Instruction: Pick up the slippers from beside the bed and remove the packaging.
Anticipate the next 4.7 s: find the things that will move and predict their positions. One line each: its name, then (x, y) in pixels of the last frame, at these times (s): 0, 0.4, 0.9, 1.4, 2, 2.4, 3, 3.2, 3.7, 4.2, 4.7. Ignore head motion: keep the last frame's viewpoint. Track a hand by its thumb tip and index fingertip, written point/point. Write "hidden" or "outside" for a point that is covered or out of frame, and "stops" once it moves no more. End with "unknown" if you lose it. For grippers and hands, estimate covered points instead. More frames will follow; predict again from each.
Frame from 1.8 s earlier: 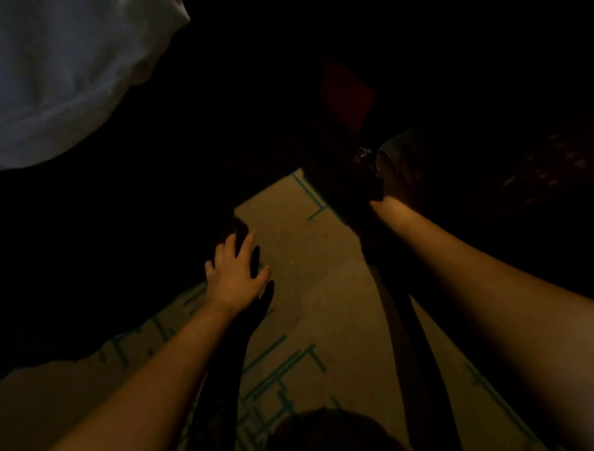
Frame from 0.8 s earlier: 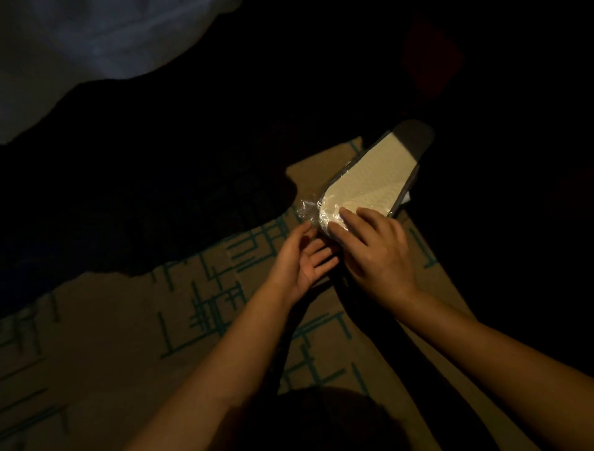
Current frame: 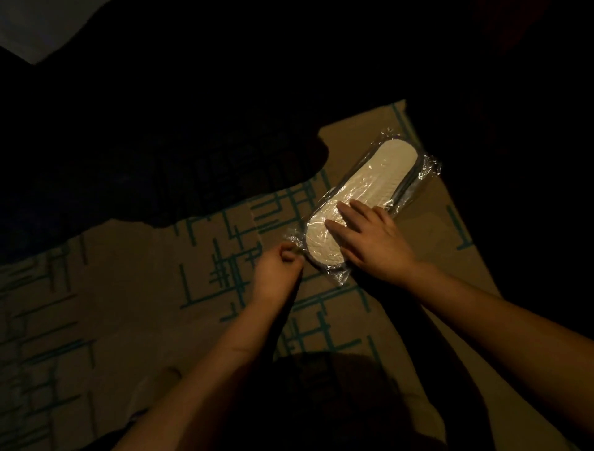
white slipper with grey trim: (362, 197) (363, 194) (356, 189) (355, 192) (356, 195) (362, 196) (362, 192) (362, 193) (349, 198) (343, 190) (344, 197)
clear plastic wrapper: (364, 200) (364, 197) (357, 193) (355, 196) (357, 201) (364, 200) (364, 196) (363, 197) (354, 197) (348, 188) (352, 180)
left hand: (300, 257)/(303, 249) (301, 240)/(304, 220) (294, 257)/(297, 255) (311, 285)/(309, 242) (307, 290)/(308, 271) (312, 263)/(312, 257) (320, 251)/(317, 246) (322, 252)/(321, 248) (314, 254)/(311, 250) (314, 249)/(311, 244) (323, 261)/(320, 257)
right hand: (342, 246)/(327, 217) (340, 245)/(326, 217) (338, 240)/(324, 213) (337, 242)/(323, 212) (339, 244)/(324, 213) (342, 247)/(328, 214) (337, 242)/(329, 207) (338, 245)/(329, 209) (346, 206)/(354, 171) (353, 219)/(358, 216) (364, 187)/(372, 185)

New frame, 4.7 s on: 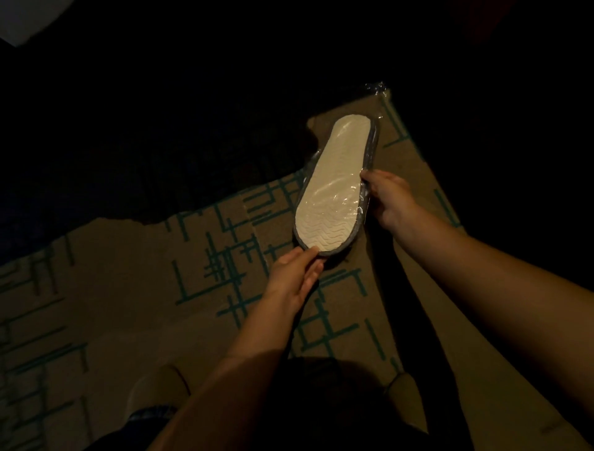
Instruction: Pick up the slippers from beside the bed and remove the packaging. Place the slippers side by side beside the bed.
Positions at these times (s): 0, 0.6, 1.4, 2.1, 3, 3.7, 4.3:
white slipper with grey trim: (336, 184) (329, 186) (297, 235) (277, 230) (289, 203) (290, 185) (261, 185)
white slipper with grey trim: hidden hidden hidden hidden hidden (316, 185) (330, 171)
clear plastic wrapper: (343, 167) (340, 163) (344, 137) (361, 136) (388, 133) (397, 150) (397, 150)
left hand: (319, 247)/(315, 244) (316, 241)/(307, 238) (270, 298)/(271, 284) (256, 293)/(250, 283) (300, 268)/(276, 225) (316, 244)/(280, 218) (245, 243)/(227, 230)
right hand: (355, 173)/(362, 172) (345, 209)/(345, 208) (394, 163)/(396, 154) (364, 179)/(368, 174) (383, 205)/(384, 179) (324, 235)/(327, 225) (354, 213)/(357, 207)

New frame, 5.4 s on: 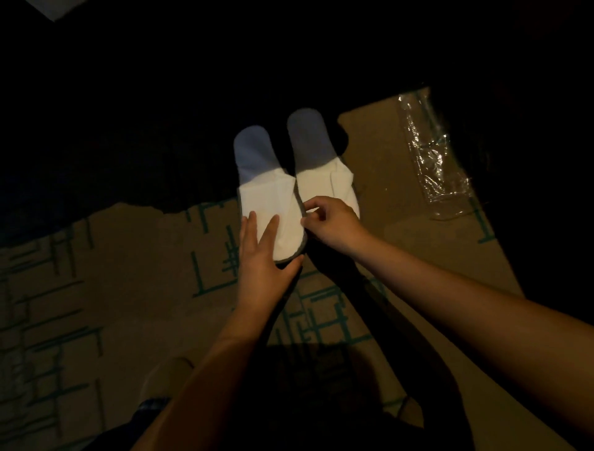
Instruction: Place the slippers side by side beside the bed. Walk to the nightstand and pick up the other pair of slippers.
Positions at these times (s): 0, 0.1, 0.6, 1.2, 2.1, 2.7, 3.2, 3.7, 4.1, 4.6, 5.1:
white slipper with grey trim: (267, 192) (262, 195) (272, 190) (293, 183) (293, 158) stops
white slipper with grey trim: (321, 169) (323, 172) (339, 172) (350, 166) (348, 138) stops
left hand: (299, 253)/(274, 211) (294, 256)/(271, 216) (295, 257)/(281, 217) (318, 251)/(305, 205) (321, 218)/(307, 177) (319, 219)/(298, 183) unknown
right hand: (300, 219)/(298, 212) (302, 218)/(300, 206) (331, 238)/(324, 192) (350, 235)/(341, 192) (355, 205)/(343, 163) (363, 206)/(357, 165) unknown

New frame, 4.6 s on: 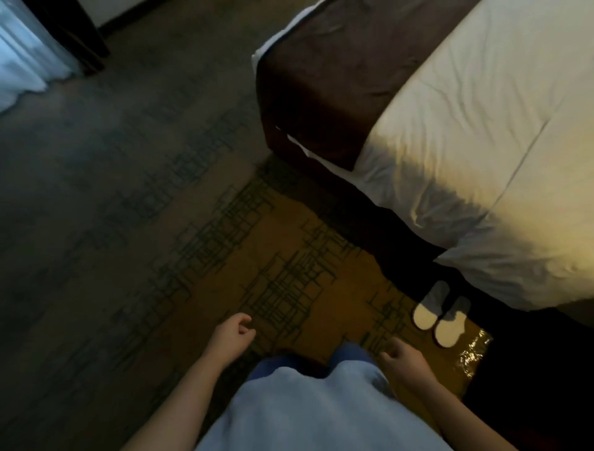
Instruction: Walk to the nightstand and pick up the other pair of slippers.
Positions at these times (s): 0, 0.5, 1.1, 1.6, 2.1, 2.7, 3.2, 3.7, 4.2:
left hand: (254, 330)/(253, 316) (202, 209)/(201, 204) (151, 131)/(151, 134) (152, 16)/(155, 18) outside outside outside outside outside
right hand: (381, 356)/(381, 356) (320, 242)/(329, 237) (223, 77)/(231, 79) (219, 63)/(228, 70) outside outside outside outside outside

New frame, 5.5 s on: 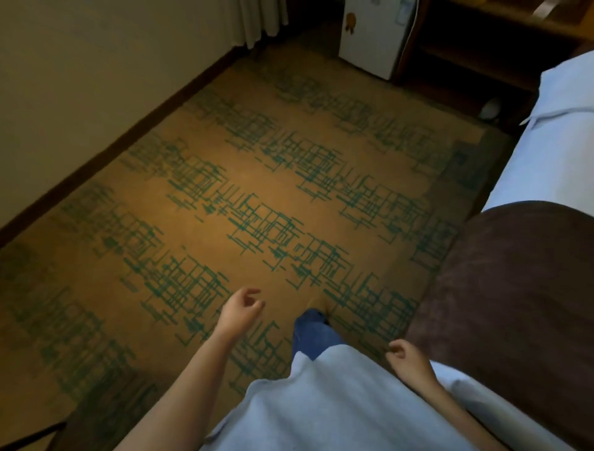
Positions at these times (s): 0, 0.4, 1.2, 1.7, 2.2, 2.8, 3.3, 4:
left hand: (262, 302)/(261, 293) (257, 223)/(258, 219) (363, 59)/(364, 61) (403, 46)/(404, 48) (445, 10)/(442, 16) (459, 58)/(459, 59) (451, 105)/(452, 106) (445, 126)/(449, 115)
right hand: (386, 354)/(387, 347) (363, 210)/(364, 211) (407, 133)/(408, 139) (491, 51)/(489, 59) (503, 29)/(501, 38) (488, 89)/(485, 95) (470, 121)/(470, 122) (481, 118)/(492, 109)

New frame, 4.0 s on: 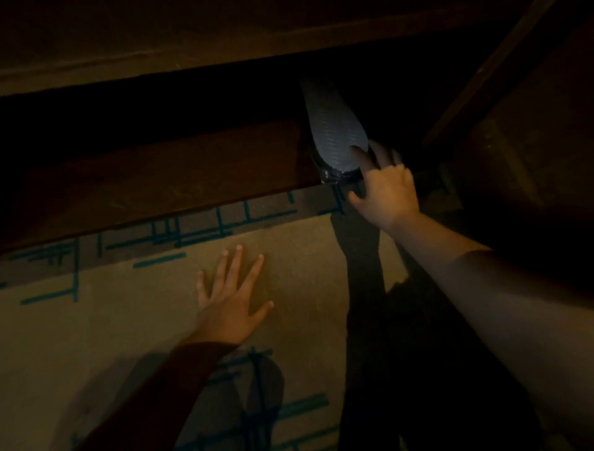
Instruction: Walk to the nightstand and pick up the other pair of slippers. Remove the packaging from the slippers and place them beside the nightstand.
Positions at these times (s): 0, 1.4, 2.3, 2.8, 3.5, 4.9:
plastic-wrapped pair of white slippers: (335, 130) (306, 259) (307, 243) (304, 244) (302, 238) (268, 265)
left hand: (277, 300)/(255, 250) (276, 322)/(277, 303) (255, 332)/(263, 316) (252, 365)/(258, 355) (270, 339)/(273, 326) (282, 352)/(269, 336)
right hand: (350, 191)/(356, 144) (326, 316)/(333, 268) (321, 309)/(328, 267) (322, 283)/(327, 258) (302, 298)/(317, 265) (296, 272)/(303, 259)

